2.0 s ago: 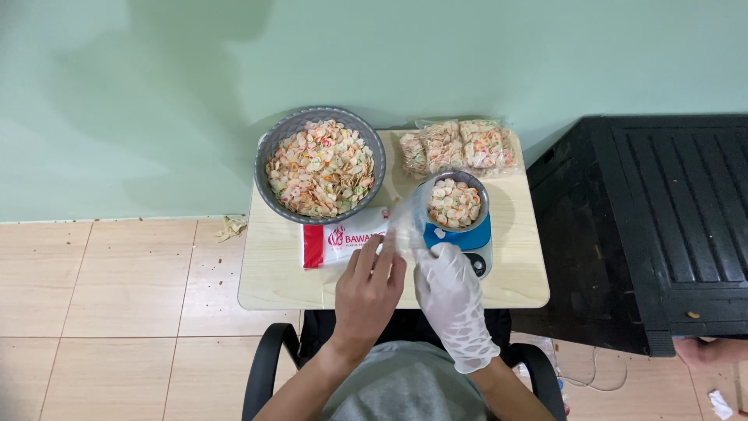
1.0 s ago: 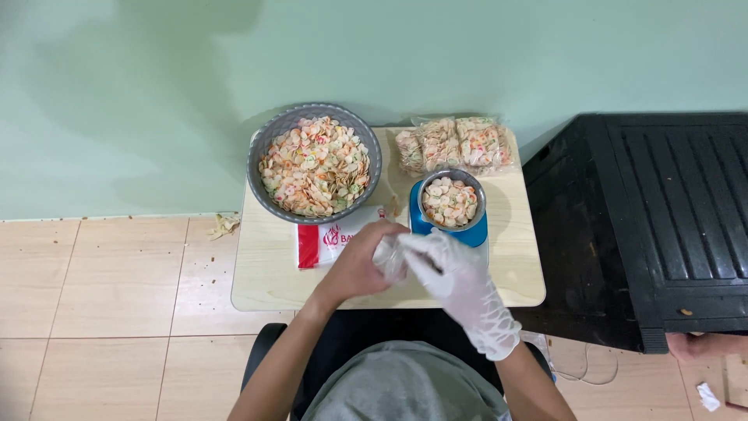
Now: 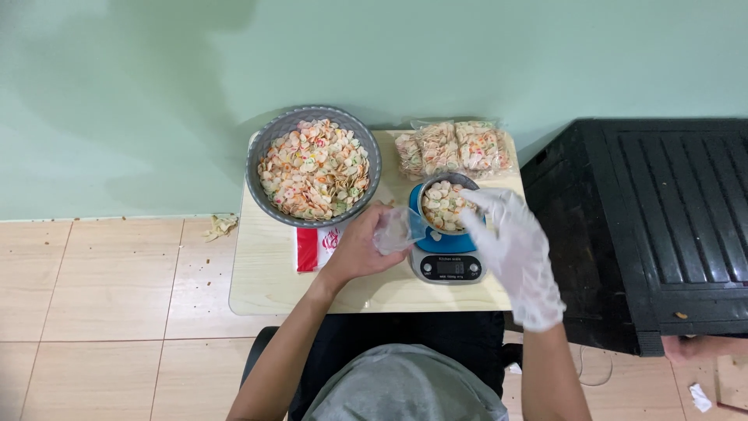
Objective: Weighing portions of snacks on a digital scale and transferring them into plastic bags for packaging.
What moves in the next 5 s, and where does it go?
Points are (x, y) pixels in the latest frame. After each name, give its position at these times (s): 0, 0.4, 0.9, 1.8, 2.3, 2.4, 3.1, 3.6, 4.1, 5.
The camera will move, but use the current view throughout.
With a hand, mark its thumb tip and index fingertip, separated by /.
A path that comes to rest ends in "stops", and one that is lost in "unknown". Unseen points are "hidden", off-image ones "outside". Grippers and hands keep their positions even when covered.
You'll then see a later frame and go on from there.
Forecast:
left hand: (409, 255)/(395, 215) (420, 251)/(399, 226) (423, 251)/(411, 218) stops
right hand: (466, 217)/(463, 199) (446, 208)/(450, 204) (419, 222)/(417, 209) (456, 205)/(462, 202) (425, 225)/(425, 214) (428, 213)/(430, 204) (451, 217)/(456, 212) (445, 212)/(452, 205) (441, 214)/(445, 211) (467, 206)/(464, 193)

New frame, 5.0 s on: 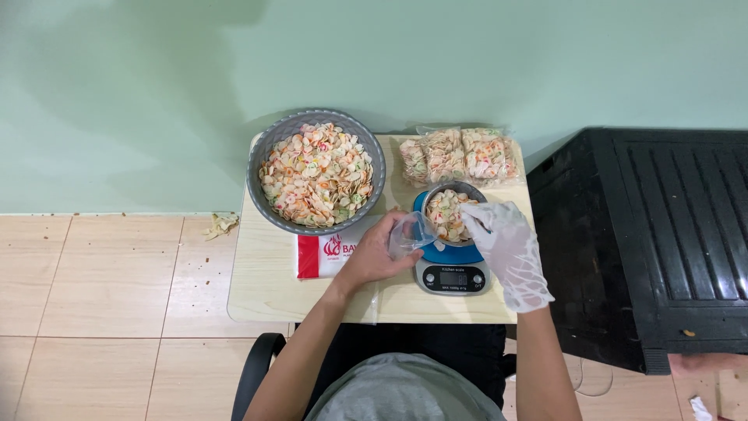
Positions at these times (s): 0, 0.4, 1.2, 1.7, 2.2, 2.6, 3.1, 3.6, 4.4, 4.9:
right hand: (473, 218)/(470, 204) (445, 218)/(436, 201) (440, 226)/(442, 218) (453, 221)/(459, 214) (446, 221)/(449, 218) (474, 212)/(474, 193) (450, 226)/(457, 220) (442, 224)/(441, 212) (451, 214)/(451, 211) (442, 217)/(450, 205)

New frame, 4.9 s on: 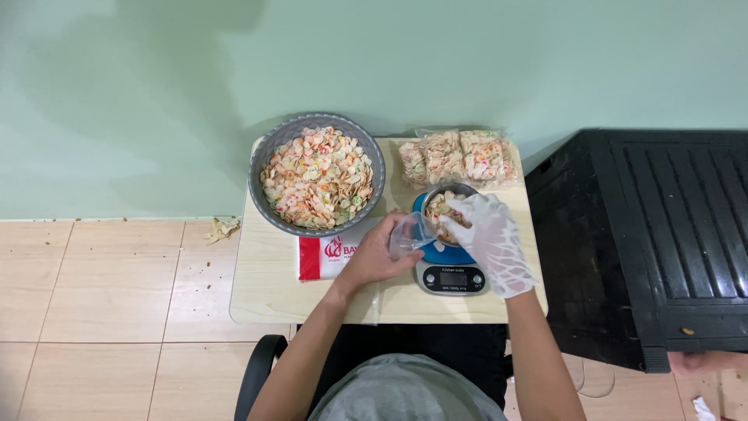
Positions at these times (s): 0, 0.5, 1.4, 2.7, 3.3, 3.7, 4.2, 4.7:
right hand: (441, 218)/(449, 206) (453, 212)/(459, 208) (455, 221)/(459, 216) (426, 240)/(429, 222) (451, 226)/(459, 218) (450, 226)/(458, 211) (455, 218)/(461, 216) (429, 234)/(432, 227)

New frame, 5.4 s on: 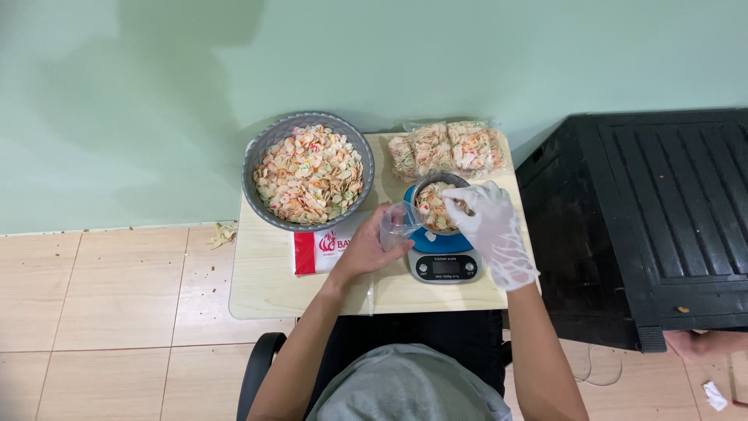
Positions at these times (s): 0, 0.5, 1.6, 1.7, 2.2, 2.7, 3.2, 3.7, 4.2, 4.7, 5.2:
right hand: (445, 201)/(446, 198) (439, 201)/(447, 193) (440, 208)/(448, 208) (437, 214)/(448, 208) (422, 208)/(428, 204) (431, 216)/(444, 206) (444, 198)/(454, 190) (442, 193)/(449, 180) (455, 199)/(457, 189) (443, 218)/(455, 212) (427, 196)/(445, 189)

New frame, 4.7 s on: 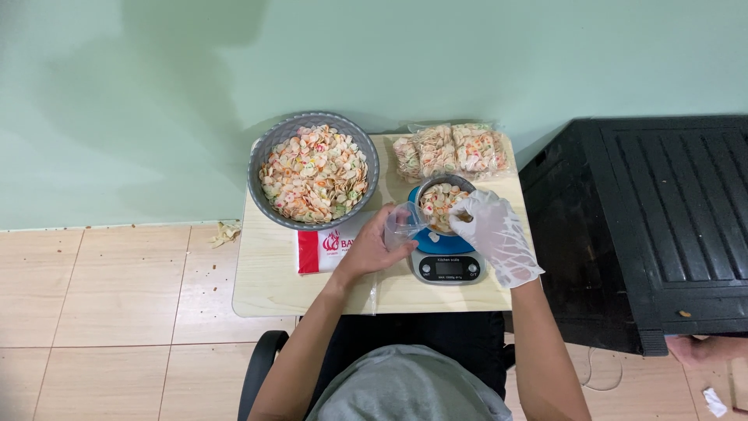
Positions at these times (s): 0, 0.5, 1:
right hand: (446, 218)/(459, 212) (432, 195)/(449, 188) (444, 211)/(451, 211)

